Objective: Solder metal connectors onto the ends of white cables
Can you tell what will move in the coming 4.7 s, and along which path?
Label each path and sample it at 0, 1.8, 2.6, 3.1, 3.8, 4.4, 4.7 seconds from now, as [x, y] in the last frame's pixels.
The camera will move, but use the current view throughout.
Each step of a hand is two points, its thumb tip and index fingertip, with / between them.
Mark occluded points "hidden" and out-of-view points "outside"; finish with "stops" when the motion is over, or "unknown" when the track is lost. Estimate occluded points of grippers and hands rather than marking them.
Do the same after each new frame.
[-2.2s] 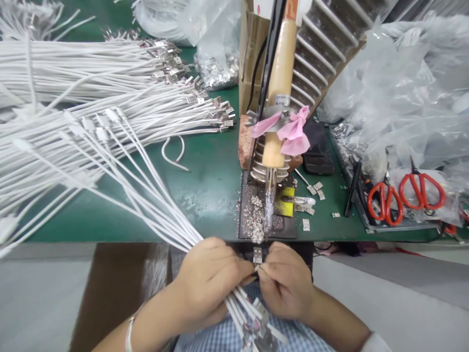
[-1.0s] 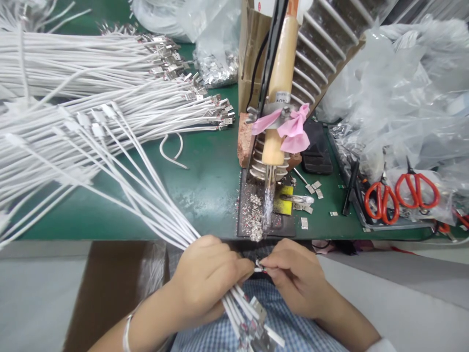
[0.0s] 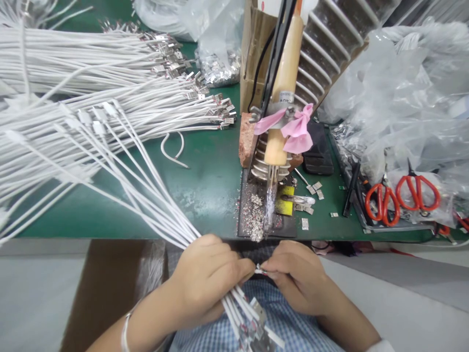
bundle of white cables with metal connectors: [176, 228] [179, 226] [175, 228] [175, 228] [176, 229] [173, 230] [169, 270]
red-handled scissors: [383, 198] hidden [287, 288] [288, 287] [288, 287] [292, 293] [295, 318]
left hand: [244, 279]/[252, 273] [243, 286]/[255, 275] [241, 298]/[254, 281] [242, 298]/[255, 279] [241, 298]/[255, 279] [248, 291]/[252, 277] unknown

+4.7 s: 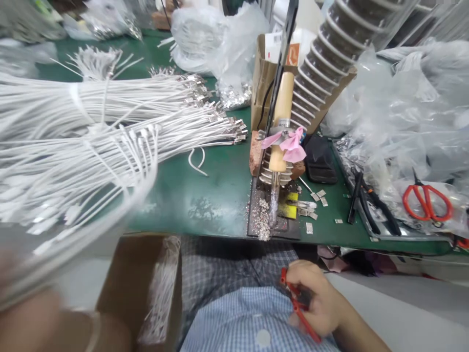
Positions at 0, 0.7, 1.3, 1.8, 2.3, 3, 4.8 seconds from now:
bundle of white cables with metal connectors: [192, 255] outside outside outside [226, 349] [221, 303] [214, 309]
red-handled scissors: [295, 303] [286, 346] outside outside [287, 338] [277, 324] [269, 304]
right hand: [295, 330]/[290, 297] outside/[278, 335] outside outside [284, 346]/[292, 340] [263, 350]/[277, 329] [254, 313]/[253, 324]

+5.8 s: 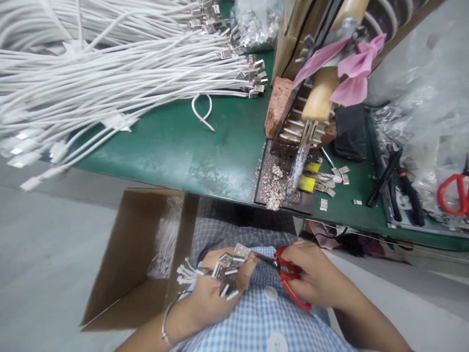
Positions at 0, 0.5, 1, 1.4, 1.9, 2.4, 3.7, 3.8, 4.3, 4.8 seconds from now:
bundle of white cables with metal connectors: [225, 283] [240, 302] [224, 286] [219, 266] [216, 260] [220, 263] [220, 267] [220, 267] [227, 274] [231, 274]
red-handled scissors: [284, 270] [291, 274] [293, 301] [274, 279] [271, 274] [281, 268] [276, 278] [277, 273] [283, 268] [284, 268]
right hand: [285, 269]/[290, 276] [295, 276]/[298, 279] [281, 328]/[290, 310] [266, 276]/[278, 284] [253, 276]/[268, 279] [276, 263]/[284, 274] [261, 277]/[278, 281] [267, 272]/[281, 278] [276, 268]/[286, 275] [277, 270]/[286, 277]

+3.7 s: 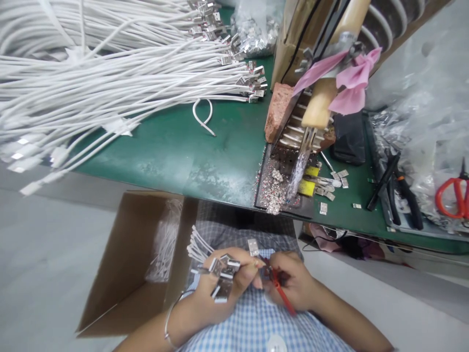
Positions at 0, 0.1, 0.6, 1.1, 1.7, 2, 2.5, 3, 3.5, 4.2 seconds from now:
bundle of white cables with metal connectors: [221, 272] [221, 272] [228, 279] [232, 279] [224, 277] [227, 275] [231, 280] [232, 296] [236, 310] [227, 271]
red-handled scissors: [277, 283] [277, 278] [283, 273] [283, 273] [275, 289] [280, 287] [284, 274] [294, 275] [295, 273] [274, 283]
left hand: [253, 265]/[260, 271] [254, 265]/[259, 275] [263, 272]/[253, 301] [266, 278]/[256, 288] [261, 270]/[263, 280] [258, 269]/[264, 272] [263, 273]/[264, 287] [259, 278]/[261, 282] [260, 290]/[268, 281] [256, 274]/[260, 277]
right hand: [261, 281]/[279, 285] [267, 277]/[282, 282] [277, 273]/[286, 280] [278, 274]/[287, 281] [257, 299]/[269, 292] [264, 286]/[280, 286] [278, 273]/[288, 278] [297, 270]/[299, 280] [294, 268]/[301, 281] [261, 280]/[276, 287]

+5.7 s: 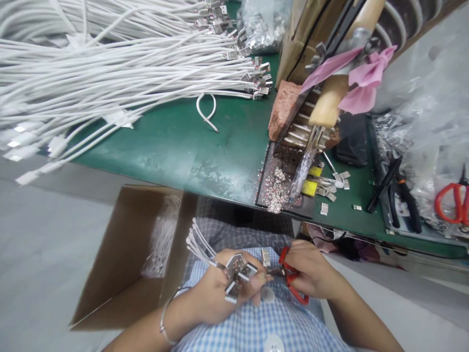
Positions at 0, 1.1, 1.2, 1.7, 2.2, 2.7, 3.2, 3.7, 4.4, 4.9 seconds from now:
bundle of white cables with metal connectors: [234, 274] [229, 273] [230, 273] [236, 278] [234, 265] [233, 256] [238, 227] [247, 199] [246, 184] [245, 184]
red-handled scissors: [288, 272] [430, 224] [444, 219] [439, 201] stops
left hand: [270, 278]/[260, 289] [262, 271]/[262, 273] [263, 272]/[260, 274] [267, 288]/[259, 285] [264, 275]/[260, 279] [264, 265]/[259, 268] [269, 242]/[261, 252] [280, 216]/[274, 225] [284, 206]/[278, 209] [283, 205]/[278, 208]

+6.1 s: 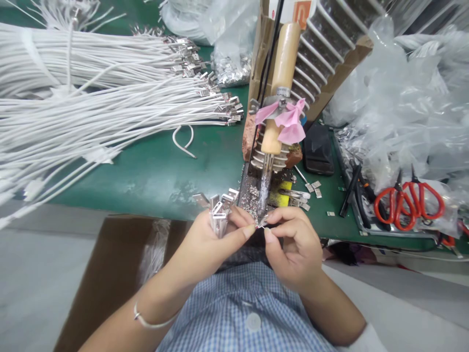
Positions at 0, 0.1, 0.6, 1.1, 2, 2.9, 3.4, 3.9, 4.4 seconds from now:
bundle of white cables with metal connectors: [220, 214] [219, 214] [218, 214] [219, 214] [220, 214] [222, 219] [226, 253] [229, 268] [235, 271]
left hand: [254, 228]/[249, 235] [255, 228]/[250, 235] [254, 229]/[250, 237] [254, 228]/[249, 237] [256, 228]/[251, 237] [255, 235]/[249, 242] [252, 260]/[249, 275] [257, 275]/[249, 288] [261, 284]/[251, 298]
right hand: [270, 234]/[268, 240] [269, 234]/[268, 240] [268, 233]/[267, 240] [267, 236]/[266, 243] [266, 234]/[266, 244] [266, 244]/[268, 253] [278, 279]/[282, 291] [276, 284]/[281, 297] [283, 274]/[284, 281]

